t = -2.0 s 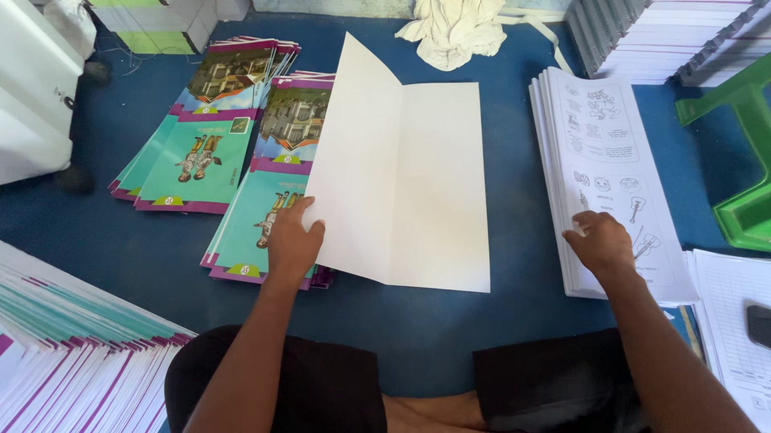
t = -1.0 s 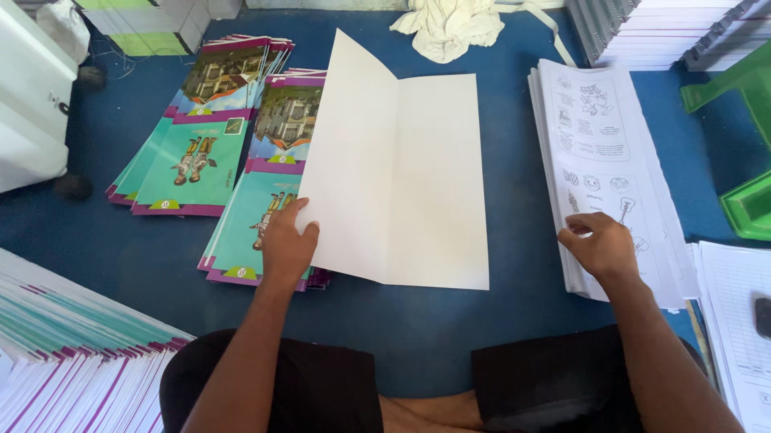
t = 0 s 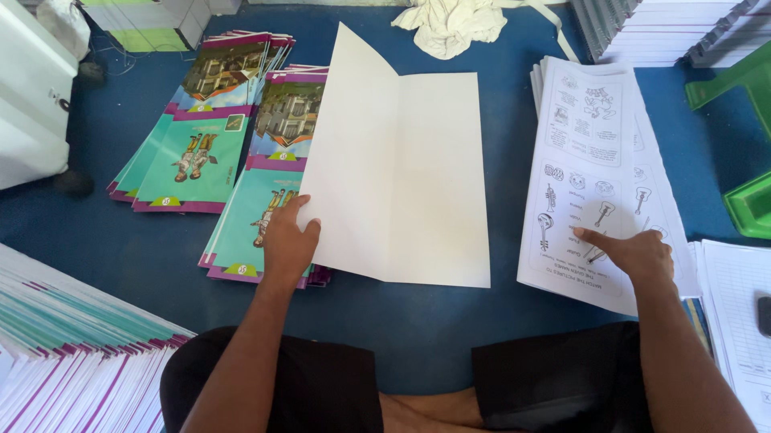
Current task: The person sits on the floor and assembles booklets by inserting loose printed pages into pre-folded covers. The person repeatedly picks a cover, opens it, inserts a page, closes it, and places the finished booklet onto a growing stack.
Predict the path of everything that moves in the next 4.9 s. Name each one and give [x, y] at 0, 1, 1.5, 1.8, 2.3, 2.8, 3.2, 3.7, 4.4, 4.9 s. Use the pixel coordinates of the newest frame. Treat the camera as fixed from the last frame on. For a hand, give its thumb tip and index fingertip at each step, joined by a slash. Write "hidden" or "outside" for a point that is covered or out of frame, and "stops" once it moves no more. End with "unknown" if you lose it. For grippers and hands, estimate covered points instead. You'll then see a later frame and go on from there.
teal and purple folded booklet cover: [395, 174] [393, 175] [386, 175] [377, 176] [357, 178] [356, 182] [361, 205] [421, 153] [431, 164] [430, 170]
white printed inner pages: [583, 180] [570, 175] [517, 162] [463, 161] [431, 161] [423, 162] [425, 164] hidden hidden hidden
left hand: [317, 223]/[305, 197] [315, 221]/[307, 203] [316, 220]/[313, 205] [321, 217]/[318, 203] [330, 216]/[331, 205] [338, 217]/[339, 205] [344, 206]/[363, 206] [392, 238]/[401, 242] [401, 250]/[390, 241] [407, 261]/[396, 241]
right hand: [577, 238]/[646, 248] [599, 226]/[596, 221] [548, 215]/[544, 204] [496, 209]/[492, 195] [464, 207]/[460, 195] [455, 207]/[451, 196] [455, 208]/[450, 198] [460, 217]/[456, 203] [469, 215]/[465, 209] [460, 225]/[459, 222]

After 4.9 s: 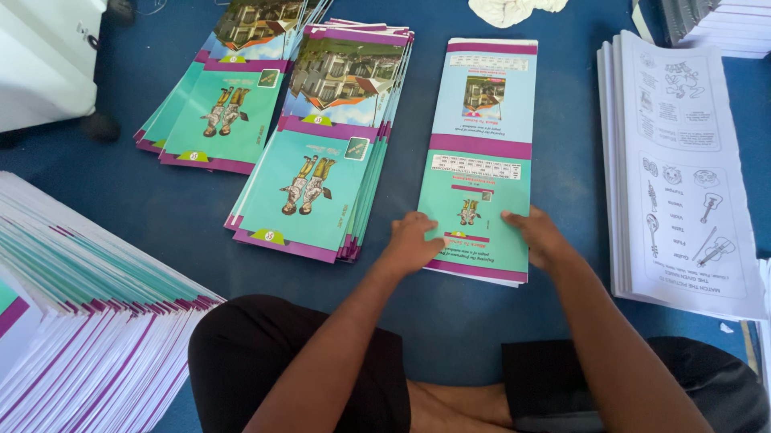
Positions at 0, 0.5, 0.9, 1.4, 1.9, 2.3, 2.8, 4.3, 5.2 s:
teal and purple folded booklet cover: [479, 152] [477, 157] [477, 163] [487, 162] [499, 114] [523, 105] [526, 106] [514, 107] [341, 62]
left hand: [444, 244]/[432, 222] [432, 220]/[430, 209] [434, 223]/[433, 215] [437, 232]/[437, 228] [431, 121]/[434, 116] [453, 97]/[460, 85] [460, 108]/[467, 86] [453, 150]/[453, 132] [301, 80]/[298, 58]
right hand: [505, 213]/[502, 210] [505, 217]/[501, 218] [509, 206]/[507, 208] [518, 193]/[517, 179] [536, 177]/[530, 152] [550, 154]/[551, 129] [582, 113]/[594, 73] [547, 138]/[556, 103] [455, 210]/[447, 181]

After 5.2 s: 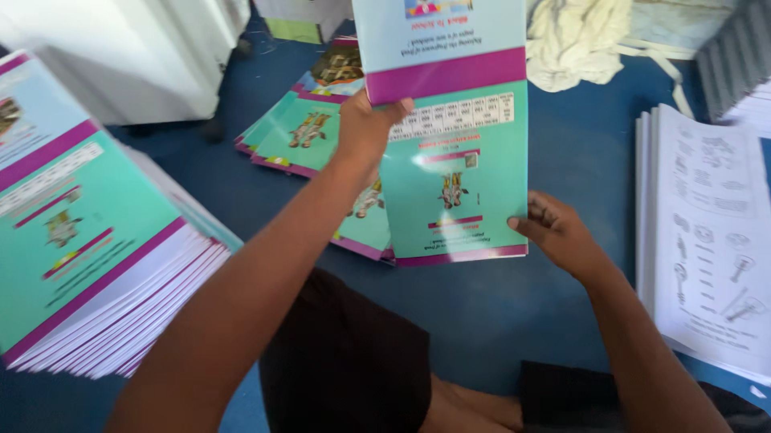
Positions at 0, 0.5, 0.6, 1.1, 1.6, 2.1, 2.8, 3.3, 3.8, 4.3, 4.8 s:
teal and purple folded booklet cover: [448, 90] [265, 76] [222, 76] [30, 114] outside outside [8, 175] [27, 169] [34, 164] stops
left hand: [411, 102]/[411, 87] [198, 62]/[194, 55] [143, 64]/[134, 61] outside outside outside outside outside [171, 97]/[132, 53] [394, 121]/[380, 92] [474, 213]/[466, 192]
right hand: [511, 222]/[506, 199] [363, 191]/[357, 165] [321, 188]/[312, 163] [143, 198]/[153, 187] [85, 203]/[100, 197] [110, 218]/[124, 212] [116, 226]/[124, 204] [140, 182]/[161, 197] [288, 152]/[290, 172] [426, 171]/[418, 191] [507, 220]/[496, 236]

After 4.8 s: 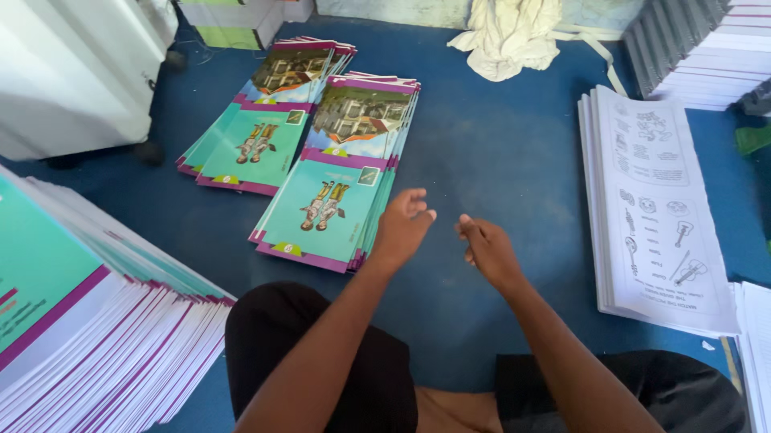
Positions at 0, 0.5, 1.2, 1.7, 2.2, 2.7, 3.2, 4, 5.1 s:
teal and purple folded booklet cover: [343, 161] [343, 161] [343, 161] [343, 161] [343, 161] [343, 161] [349, 155] [464, 123] [488, 183]
left hand: [432, 213]/[421, 192] [445, 236]/[435, 218] [452, 236]/[446, 224] [458, 240]/[452, 226] [454, 243]/[449, 231] [379, 219]/[355, 193] [378, 229]/[365, 204] [437, 189]/[439, 164] [478, 248]/[465, 226]
right hand: [465, 217]/[457, 234] [482, 245]/[480, 258] [497, 235]/[498, 237] [599, 240]/[617, 227] [614, 254]/[626, 243] [608, 254]/[625, 245] [611, 251]/[627, 242] [582, 241]/[589, 227] [536, 254]/[531, 255]

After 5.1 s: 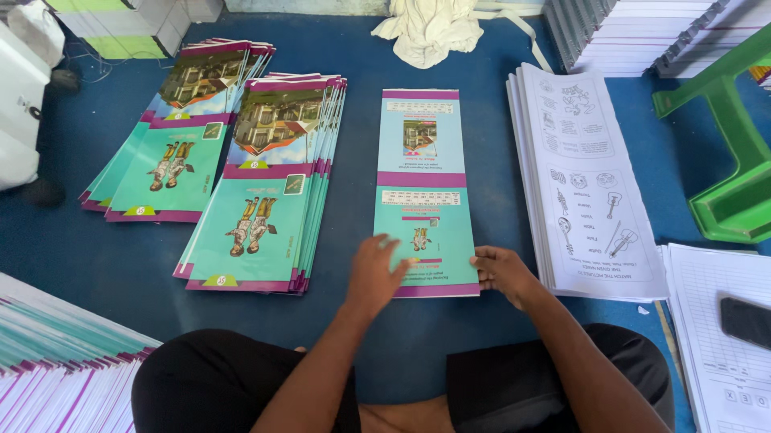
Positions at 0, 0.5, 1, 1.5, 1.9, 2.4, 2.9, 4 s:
teal and purple folded booklet cover: [423, 183] [418, 183] [419, 179] [415, 171] [409, 168] [411, 162] [421, 162] [416, 165]
left hand: [412, 262]/[397, 239] [443, 285]/[442, 277] [434, 270]/[430, 272] [437, 274]/[431, 269] [437, 275]/[431, 266] [429, 265]/[425, 264] [433, 268]/[425, 270] [408, 232]/[401, 236]
right hand: [473, 257]/[469, 256] [477, 246]/[464, 259] [475, 242]/[463, 261] [470, 248]/[459, 261] [474, 251]/[461, 260] [470, 255]/[458, 256] [464, 247]/[458, 257] [457, 255]/[457, 258]

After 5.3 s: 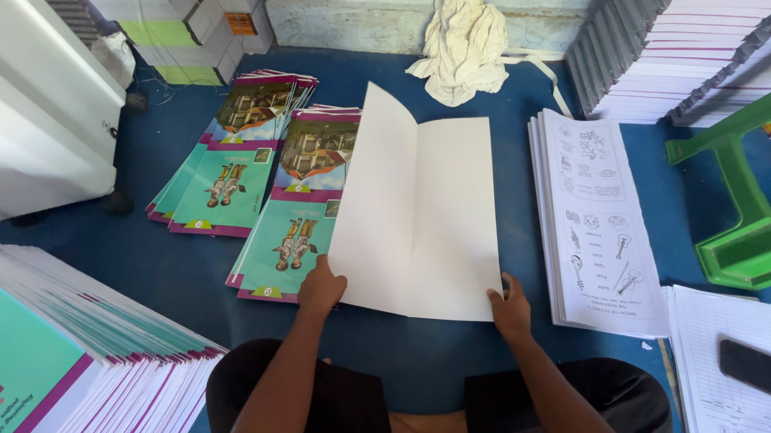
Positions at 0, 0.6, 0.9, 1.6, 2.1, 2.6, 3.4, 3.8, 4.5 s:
white printed inner pages: [596, 216] [596, 216] [596, 216] [596, 216] [598, 216] [593, 215] [578, 222] stops
left hand: [339, 280]/[323, 258] [340, 270]/[326, 255] [342, 268]/[332, 243] [349, 257]/[341, 244] stops
right hand: [491, 292]/[504, 279] [490, 295]/[504, 279] [460, 296]/[463, 273] [513, 252]/[535, 229] [552, 270]/[572, 254] [549, 264]/[558, 253] [565, 271]/[627, 280] [570, 273]/[605, 286] [600, 264]/[607, 276]

